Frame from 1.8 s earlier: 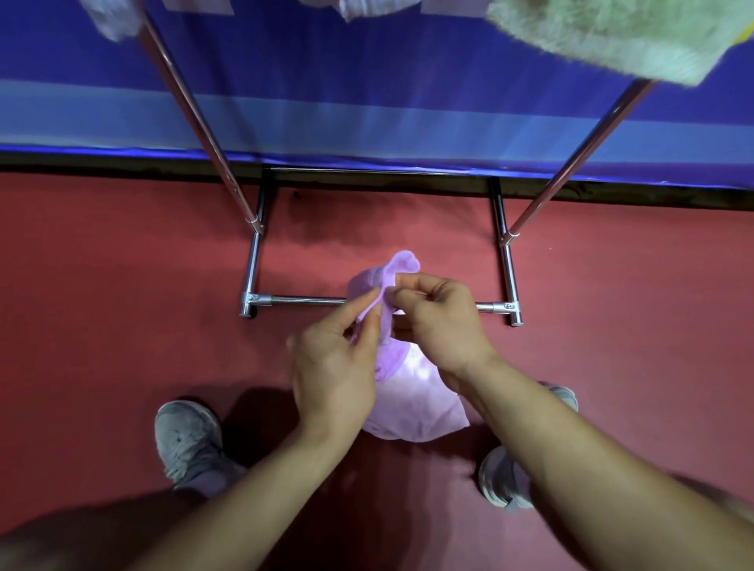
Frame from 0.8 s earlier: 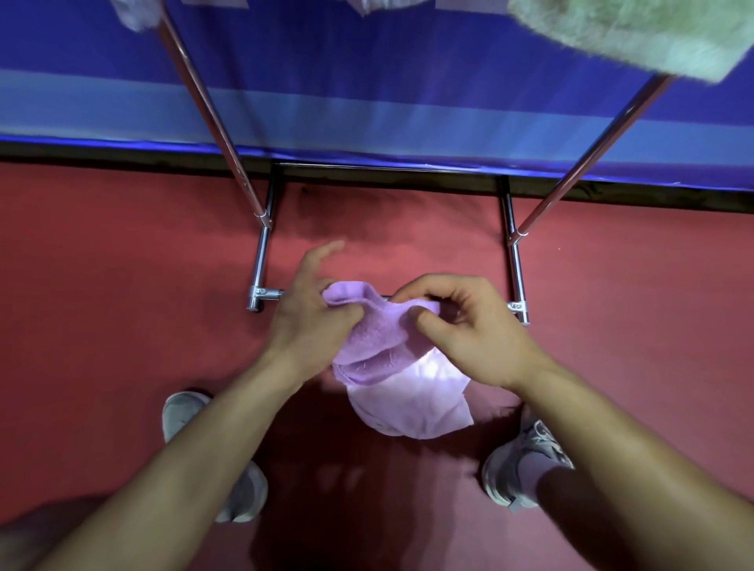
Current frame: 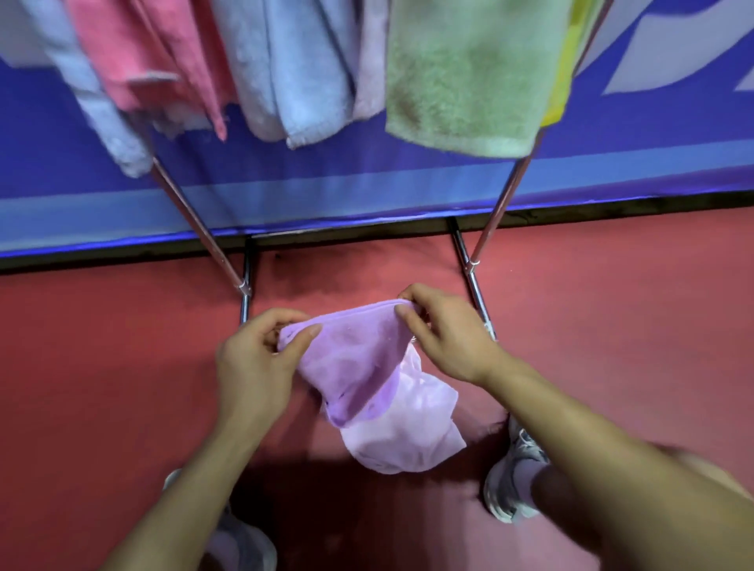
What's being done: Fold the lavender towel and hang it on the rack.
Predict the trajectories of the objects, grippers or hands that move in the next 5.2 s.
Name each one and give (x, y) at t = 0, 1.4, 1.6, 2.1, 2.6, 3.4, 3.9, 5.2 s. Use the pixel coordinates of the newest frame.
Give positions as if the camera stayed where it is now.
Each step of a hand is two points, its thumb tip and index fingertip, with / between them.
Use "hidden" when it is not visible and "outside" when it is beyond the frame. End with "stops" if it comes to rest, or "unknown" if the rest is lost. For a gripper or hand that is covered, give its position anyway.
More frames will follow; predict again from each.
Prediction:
lavender towel: (353, 356) (332, 479) (287, 543) (269, 543) (402, 317) (392, 340) (378, 385) (660, 177)

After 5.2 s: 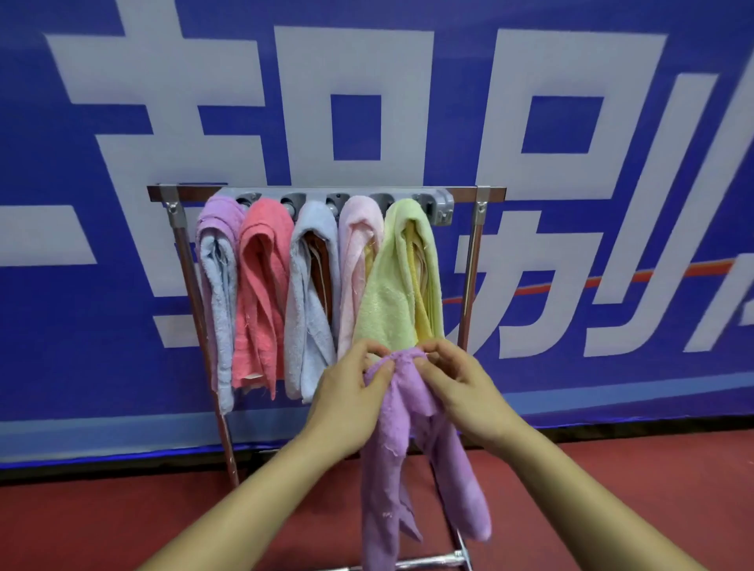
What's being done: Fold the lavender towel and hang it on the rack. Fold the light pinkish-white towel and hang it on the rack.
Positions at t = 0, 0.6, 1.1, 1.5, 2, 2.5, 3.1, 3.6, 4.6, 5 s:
lavender towel: (406, 430) (461, 331) (457, 283) (451, 306) (451, 309) (426, 390) stops
left hand: (390, 362)/(388, 356) (465, 209)/(466, 220) (434, 184)/(434, 179) (439, 211)/(444, 206) (449, 227)/(463, 212) (418, 288)/(426, 268) (319, 474)/(324, 453) outside outside outside
right hand: (414, 357)/(406, 362) (474, 204)/(465, 206) (466, 190)/(464, 182) (462, 231)/(452, 238) (471, 218)/(460, 217) (457, 247)/(451, 240) (342, 450)/(339, 443) outside outside outside

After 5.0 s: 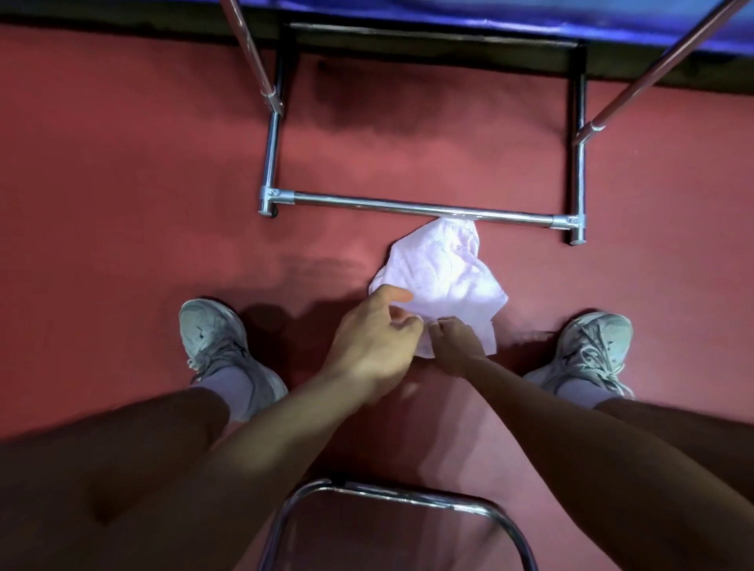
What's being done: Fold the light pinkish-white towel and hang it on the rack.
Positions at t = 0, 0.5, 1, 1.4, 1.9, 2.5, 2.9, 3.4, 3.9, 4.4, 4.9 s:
light pinkish-white towel: (441, 283) (442, 270) (443, 231) (453, 190) (431, 183) (443, 199) (431, 201) (457, 184) (463, 173) (459, 151) (430, 130)
left hand: (412, 316)/(412, 291) (453, 295)/(442, 243) (432, 190)/(422, 167) (430, 142)/(412, 172) (416, 43)/(409, 97) (470, 103)/(462, 65) (440, 85)/(427, 96) (459, 156)/(428, 120) (370, 175)/(361, 173) (309, 95)/(312, 95) outside
right hand: (435, 322)/(433, 341) (480, 215)/(452, 227) (540, 112)/(535, 104) (561, 58)/(508, 40) (457, 173)/(455, 143) (492, 123)/(483, 85) (421, 169)/(469, 135) (518, 82)/(518, 98) (610, 31)/(604, 45) (658, 20)/(646, 61) (590, 134)/(565, 88)

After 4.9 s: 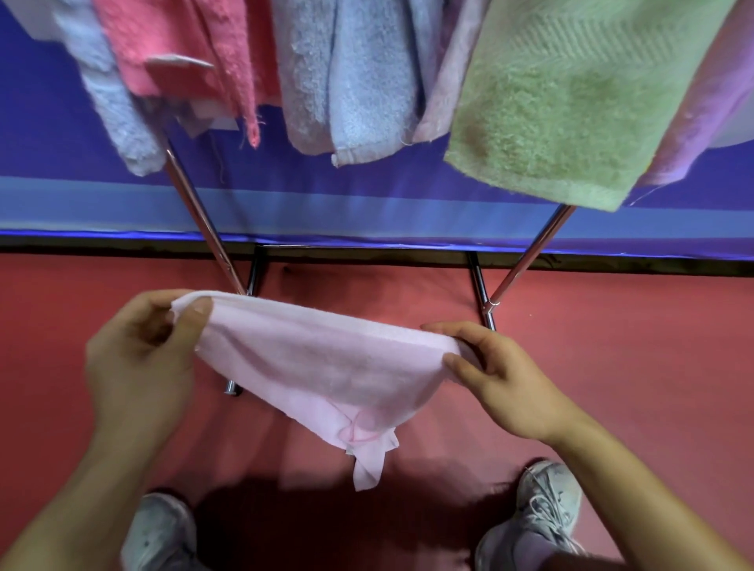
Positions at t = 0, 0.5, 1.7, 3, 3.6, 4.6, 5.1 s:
light pinkish-white towel: (342, 371) (343, 366) (351, 397) outside hidden hidden hidden
left hand: (202, 299)/(203, 298) (197, 298)/(200, 311) (303, 364)/(324, 320) unknown
right hand: (445, 356)/(424, 333) (460, 315)/(469, 333) (380, 364)/(359, 363) unknown

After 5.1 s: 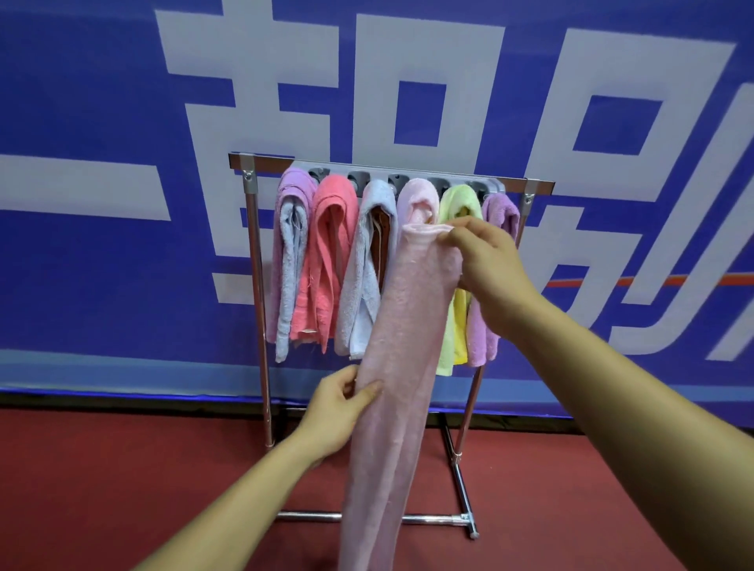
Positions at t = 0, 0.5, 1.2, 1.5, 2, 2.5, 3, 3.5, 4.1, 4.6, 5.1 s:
light pinkish-white towel: (398, 389) (385, 425) (393, 417) (393, 406) (379, 448) (423, 432) (445, 387) (524, 324) (510, 275) (490, 281) (496, 284)
left hand: (377, 384)/(382, 380) (397, 359)/(402, 360) (379, 385)/(384, 389) (379, 376)/(382, 384) (388, 365)/(389, 369) (408, 359)/(418, 365) (447, 295)/(456, 301) (509, 236)/(512, 251) (494, 173)/(488, 181) (501, 196)/(486, 192) (501, 191)/(522, 214)
right hand: (445, 236)/(435, 244) (467, 344)/(459, 326) (419, 307)/(420, 321) (461, 326)/(466, 348) (403, 378)/(415, 390) (452, 348)/(454, 363) (470, 329)/(464, 324) (530, 252)/(527, 253) (535, 177)/(540, 175) (510, 218)/(509, 215) (517, 204)/(506, 207)

